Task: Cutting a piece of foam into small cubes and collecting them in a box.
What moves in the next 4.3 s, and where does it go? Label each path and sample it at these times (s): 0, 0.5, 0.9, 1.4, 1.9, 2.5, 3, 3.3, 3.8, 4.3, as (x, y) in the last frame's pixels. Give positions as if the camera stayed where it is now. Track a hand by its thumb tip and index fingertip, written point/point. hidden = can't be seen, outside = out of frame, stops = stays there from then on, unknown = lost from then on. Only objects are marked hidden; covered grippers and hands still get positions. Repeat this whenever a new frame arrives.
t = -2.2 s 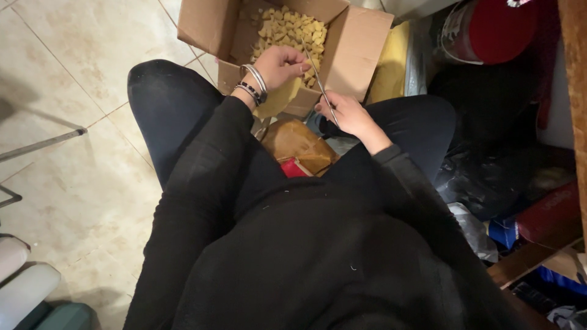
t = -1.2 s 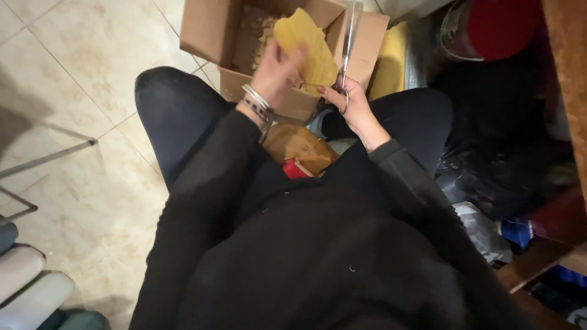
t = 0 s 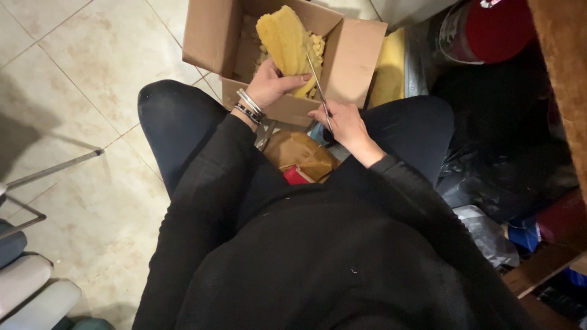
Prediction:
metal scissors: (320, 92) (318, 98) (319, 97) (318, 96) (321, 99) (313, 99) (316, 99) (340, 79) (360, 67) (318, 82)
large yellow foam piece: (287, 46) (291, 65) (301, 78) (299, 77) (304, 93) (294, 99) (298, 106) (286, 87) (300, 94) (289, 109)
narrow yellow foam strip: hidden hidden hidden hidden hidden hidden hidden (299, 59) (321, 67) (307, 91)
left hand: (304, 82)/(303, 67) (294, 73)/(289, 54) (301, 82)/(301, 65) (293, 66)/(287, 45) (309, 90)/(305, 59) (297, 93)/(311, 71) (311, 113)/(319, 87) (300, 86)/(297, 50) (308, 80)/(312, 50) (291, 121)/(301, 97)
right hand: (313, 114)/(323, 119) (311, 119)/(323, 117) (309, 118)/(325, 114) (313, 117)/(321, 119) (313, 120)/(319, 122) (312, 123)/(315, 132) (313, 122)/(317, 130) (327, 100)/(326, 98) (328, 91)/(329, 86) (323, 104)/(324, 89)

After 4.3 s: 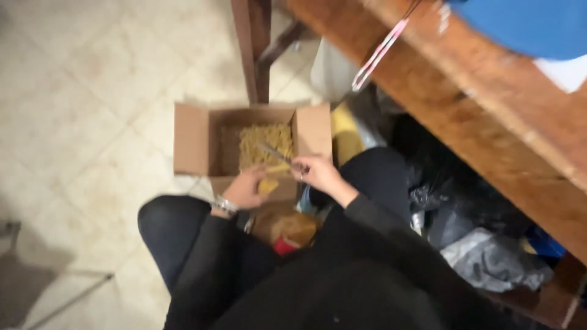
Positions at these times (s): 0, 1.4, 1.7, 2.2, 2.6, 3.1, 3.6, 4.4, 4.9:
metal scissors: (284, 159) (293, 151) (287, 159) (280, 173) (279, 172) (273, 167) (269, 173) (287, 149) (288, 154)
large yellow foam piece: (267, 186) (245, 180) (242, 187) (238, 187) (244, 193) (239, 187) (236, 195) (248, 171) (241, 167)
narrow yellow foam strip: (278, 169) (267, 143) (261, 147) (251, 147) (261, 160) (251, 154) (245, 160) (266, 140) (259, 137)
left hand: (271, 196)/(275, 174) (247, 174)/(255, 151) (245, 179)/(243, 159) (240, 178)/(239, 157) (248, 185)/(251, 163) (237, 177)/(242, 160) (234, 182)/(237, 166) (251, 165)/(260, 146) (241, 159)/(247, 144)
right hand: (293, 176)/(291, 164) (291, 166)/(295, 168) (287, 176)/(290, 177) (278, 184)/(284, 188) (275, 182)/(282, 188) (271, 179)/(275, 187) (271, 185)/(274, 189) (286, 166)/(290, 169) (288, 168)/(291, 175)

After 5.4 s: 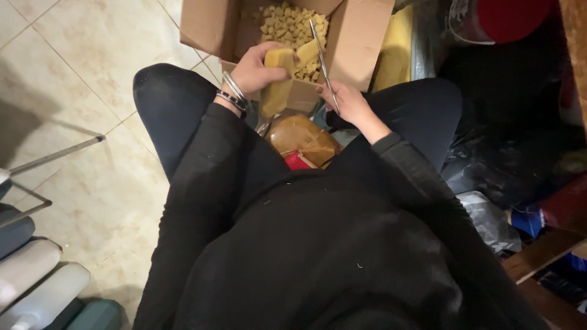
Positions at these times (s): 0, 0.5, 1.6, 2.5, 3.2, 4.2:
metal scissors: (324, 70) (321, 81) (317, 79) (313, 78) (332, 60) (302, 87)
large yellow foam piece: (276, 82) (277, 79) (280, 88) (282, 82) (305, 53) (262, 48)
left hand: (284, 74)/(290, 53) (287, 74)/(293, 53) (289, 82)/(297, 66) (290, 71)/(290, 51) (314, 80)/(306, 58) (276, 64)/(270, 54)
right hand: (319, 89)/(325, 103) (320, 96)/(321, 107) (318, 100)/(317, 104) (313, 99)/(316, 110) (313, 88)/(317, 78) (296, 108)/(309, 107)

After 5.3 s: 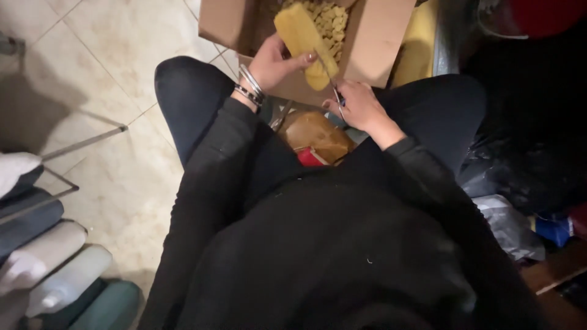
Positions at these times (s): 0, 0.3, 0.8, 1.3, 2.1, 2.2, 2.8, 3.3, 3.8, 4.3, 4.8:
metal scissors: (333, 84) (332, 80) (329, 76) (331, 85) (333, 87) (336, 94) (334, 85) (331, 83) (331, 86) (320, 90) (321, 94)
large yellow foam piece: (305, 46) (303, 44) (303, 45) (313, 64) (317, 69) (319, 73) (314, 64) (318, 77) (314, 93) (309, 94) (308, 98)
left hand: (310, 60)/(307, 40) (308, 57)/(307, 42) (295, 41)/(291, 19) (308, 59)/(306, 44) (311, 62)/(307, 48) (314, 65)/(310, 51) (306, 56)/(305, 38) (316, 64)/(312, 52) (322, 83)/(317, 73) (326, 91)/(329, 62) (330, 102)/(340, 65)
right hand: (323, 102)/(336, 96) (319, 101)/(332, 89) (323, 102)/(335, 101) (320, 107)/(333, 96) (323, 109)/(337, 97) (322, 111)/(333, 94) (328, 109)/(332, 109) (321, 106)/(341, 117) (321, 110)/(339, 112) (316, 114)/(332, 125) (316, 117)/(327, 128)

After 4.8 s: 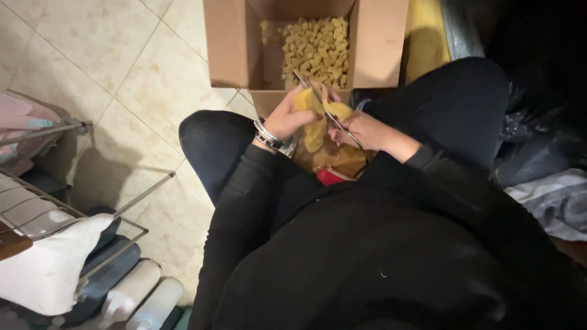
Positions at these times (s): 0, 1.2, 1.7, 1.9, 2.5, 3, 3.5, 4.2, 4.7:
metal scissors: (327, 110) (362, 47) (359, 59) (364, 53) (337, 73) stops
large yellow foam piece: (311, 119) (266, 92) (289, 118) (285, 108) (288, 108) (283, 104) (292, 111) (296, 110) (281, 109)
narrow yellow foam strip: (338, 110) (346, 41) (320, 78) (303, 59) (301, 60) (291, 54) (306, 63) (313, 63) (303, 58)
left hand: (333, 118)/(336, 81) (271, 89)/(266, 55) (298, 112)/(314, 76) (287, 100)/(291, 59) (291, 99)/(293, 56) (285, 96)/(287, 56) (297, 103)/(302, 63) (302, 103)/(309, 62) (283, 101)/(282, 52)
right hand: (325, 133)/(339, 140) (344, 78)/(344, 84) (347, 81)/(359, 88) (356, 77)/(354, 82) (333, 95)/(344, 103) (338, 97)/(340, 104) (331, 96)/(345, 111) (332, 99)/(345, 110) (333, 98)/(337, 101)

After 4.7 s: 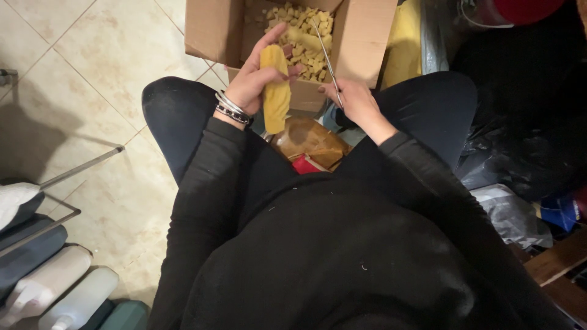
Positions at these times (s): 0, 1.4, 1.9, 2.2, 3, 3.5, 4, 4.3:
metal scissors: (329, 66) (326, 75) (323, 72) (319, 80) (327, 67) (349, 50) (321, 82) (324, 79)
large yellow foam piece: (275, 89) (279, 89) (283, 94) (287, 96) (294, 79) (316, 52) (280, 30) (290, 19)
left hand: (278, 80)/(285, 29) (284, 76)/(295, 47) (289, 83)/(301, 51) (293, 84)/(305, 59) (299, 60)/(290, 26) (316, 81)/(317, 54) (293, 54)/(279, 27) (295, 62)/(287, 22)
right hand: (323, 89)/(325, 93) (324, 95)/(327, 103) (321, 93)/(323, 101) (317, 100)/(323, 105) (318, 95)/(316, 87) (328, 84)/(324, 80) (312, 111)/(331, 99) (316, 105)/(328, 103)

